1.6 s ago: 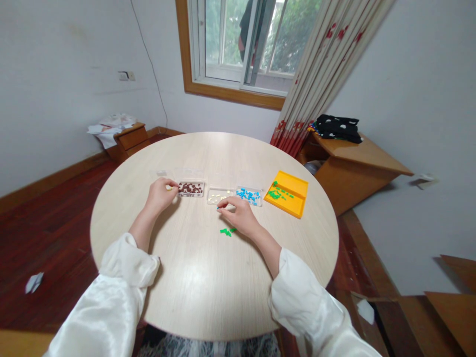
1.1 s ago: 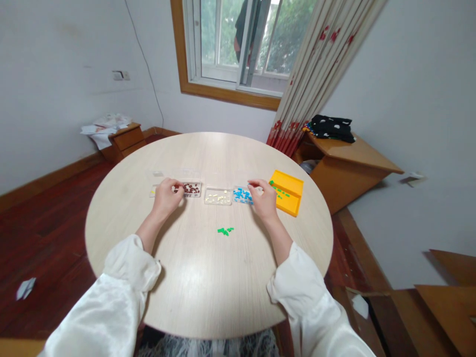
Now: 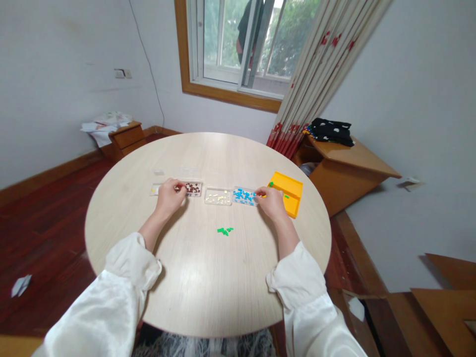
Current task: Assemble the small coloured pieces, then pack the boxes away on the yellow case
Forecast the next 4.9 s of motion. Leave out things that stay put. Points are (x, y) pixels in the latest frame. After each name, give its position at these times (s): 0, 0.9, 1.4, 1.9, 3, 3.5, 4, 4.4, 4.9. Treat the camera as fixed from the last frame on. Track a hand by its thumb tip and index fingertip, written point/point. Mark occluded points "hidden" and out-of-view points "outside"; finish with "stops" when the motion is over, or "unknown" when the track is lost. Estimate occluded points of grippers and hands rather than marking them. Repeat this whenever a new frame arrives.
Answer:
small green piece: hidden (231, 229) (230, 229) (229, 218) (278, 194) hidden hidden hidden hidden
left hand: (183, 188)/(186, 188) (182, 187)/(185, 189) (182, 187)/(185, 188) (189, 189)/(192, 190) (212, 205)/(212, 210) (211, 204)/(211, 208) stops
right hand: (258, 196)/(254, 194) (239, 205)/(234, 206) (231, 234)/(227, 232) (229, 216)/(228, 217) (280, 195)/(275, 193) (276, 202)/(272, 200) (289, 192)/(283, 188) (280, 191)/(275, 184) (271, 190)/(271, 184)

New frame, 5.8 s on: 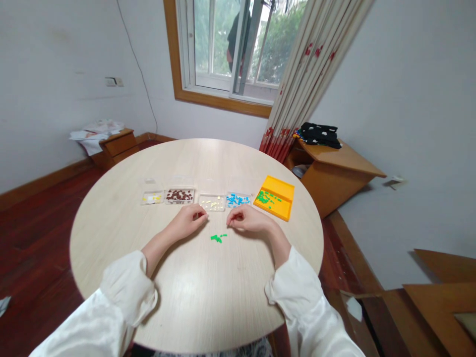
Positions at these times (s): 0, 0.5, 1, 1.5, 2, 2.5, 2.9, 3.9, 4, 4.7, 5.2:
small green piece: (225, 236) (223, 236) (222, 230) (223, 223) (222, 213) (219, 214) (234, 197) (260, 197) (261, 192) hidden hidden
small green piece: hidden (215, 237) (214, 235) (210, 223) (207, 215) (205, 217) (205, 218) (205, 217) (205, 216) (209, 214) (218, 207)
left hand: (207, 215)/(205, 221) (216, 239)/(215, 231) (213, 237)/(216, 237) (211, 224)/(212, 225) (207, 217)/(207, 215) (205, 215)/(204, 216) (205, 215)/(203, 216) (204, 213)/(203, 213) (204, 213)/(204, 213) (208, 214)/(203, 218) (209, 214)/(207, 213)
right hand: (235, 225)/(229, 227) (225, 239)/(223, 235) (225, 230)/(223, 233) (223, 220)/(223, 225) (222, 214)/(221, 213) (220, 214)/(219, 213) (237, 200)/(231, 199) (263, 196)/(259, 196) (263, 191)/(259, 191) (210, 216)/(205, 213) (223, 208)/(218, 206)

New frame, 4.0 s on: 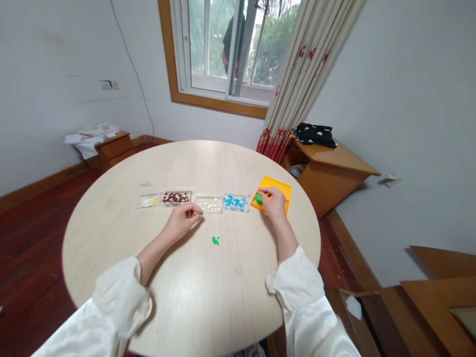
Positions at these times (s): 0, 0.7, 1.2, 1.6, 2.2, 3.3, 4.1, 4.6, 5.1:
small green piece: (202, 218) (206, 216) (215, 209) (262, 205) hidden hidden hidden hidden hidden
small green piece: hidden hidden hidden hidden (218, 238) (216, 237) (221, 218) (223, 214) (272, 199)
small green piece: hidden hidden hidden hidden (214, 239) (212, 236) (210, 218) (209, 214) (202, 215)
left hand: (201, 216)/(200, 215) (205, 217)/(200, 221) (206, 217)/(203, 216) (206, 217)/(205, 217) (211, 228)/(212, 229) (210, 237)/(215, 238) (210, 218)/(214, 219) (211, 215)/(210, 215) (206, 210)/(201, 217)
right hand: (260, 192)/(256, 192) (206, 219)/(202, 216) (220, 210)/(215, 208) (264, 207)/(261, 207) (264, 205)/(262, 205) (223, 236)/(218, 240) (223, 219)/(216, 217) (224, 213)/(220, 212) (272, 199)/(268, 196)

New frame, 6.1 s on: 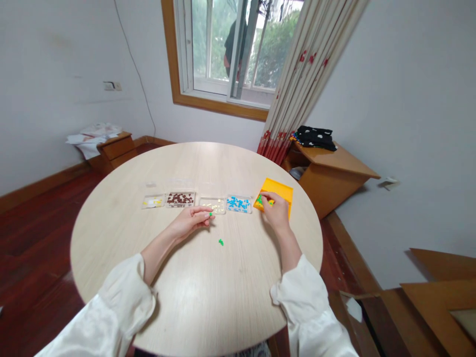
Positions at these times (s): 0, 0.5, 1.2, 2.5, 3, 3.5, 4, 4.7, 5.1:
small green piece: (210, 214) (214, 219) (262, 199) hidden hidden hidden hidden hidden hidden
small green piece: (220, 241) (220, 241) (220, 241) (221, 239) (216, 224) (212, 220) (209, 220) (205, 219) hidden
small green piece: (222, 244) (222, 244) (222, 244) (222, 244) (222, 243) (222, 234) (224, 229) hidden hidden
left hand: (212, 215)/(212, 212) (215, 220)/(215, 215) (214, 219)/(212, 221) (221, 240)/(222, 242) (217, 225)/(216, 225) (213, 221)/(212, 217) (213, 221)/(213, 217) (206, 219)/(204, 217) (207, 216)/(205, 216)
right hand: (262, 198)/(257, 196) (214, 224)/(211, 220) (263, 200)/(260, 199) (228, 238)/(224, 239) (222, 247)/(220, 245) (228, 235)/(221, 237) (226, 229)/(223, 231) (229, 228)/(225, 231) (228, 224)/(225, 226)

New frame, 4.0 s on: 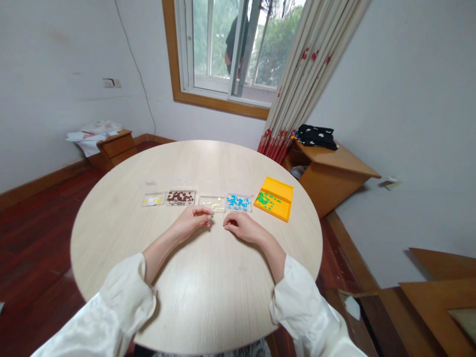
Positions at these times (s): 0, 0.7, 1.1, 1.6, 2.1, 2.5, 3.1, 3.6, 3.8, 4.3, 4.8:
left hand: (213, 220)/(213, 216) (206, 218)/(204, 216) (207, 214)/(205, 214) (212, 215)/(207, 217) (214, 222)/(214, 220) (212, 219)/(219, 220) (217, 220)/(219, 225) (215, 221)/(219, 222) (214, 220)/(217, 220) stops
right hand: (227, 227)/(223, 229) (230, 226)/(225, 229) (229, 223)/(226, 225) (226, 211)/(227, 210) (219, 217)/(221, 216) (218, 220)/(218, 220) (216, 222)/(216, 223) (215, 221)/(216, 220) (226, 216)/(224, 216) (233, 231)/(230, 231) (227, 221)/(223, 222)

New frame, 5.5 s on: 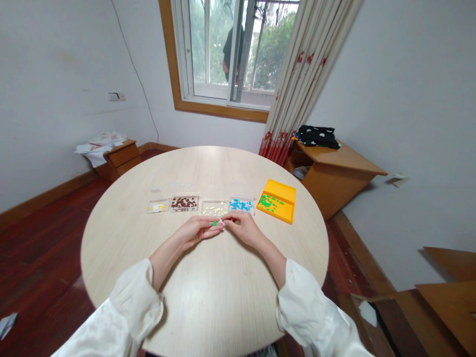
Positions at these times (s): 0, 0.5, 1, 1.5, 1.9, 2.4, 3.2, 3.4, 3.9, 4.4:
small green piece: (214, 224) (215, 224) (214, 224) (214, 224) (216, 225) (215, 224) (215, 224) (215, 225) (215, 224) (203, 212)
left hand: (215, 227)/(220, 222) (215, 228)/(221, 221) (216, 227)/(222, 221) (217, 227)/(222, 220) (216, 227)/(222, 221) (214, 229)/(222, 220) (216, 227)/(222, 221) (216, 227)/(223, 221) (217, 224)/(221, 222) (212, 214)/(212, 212)

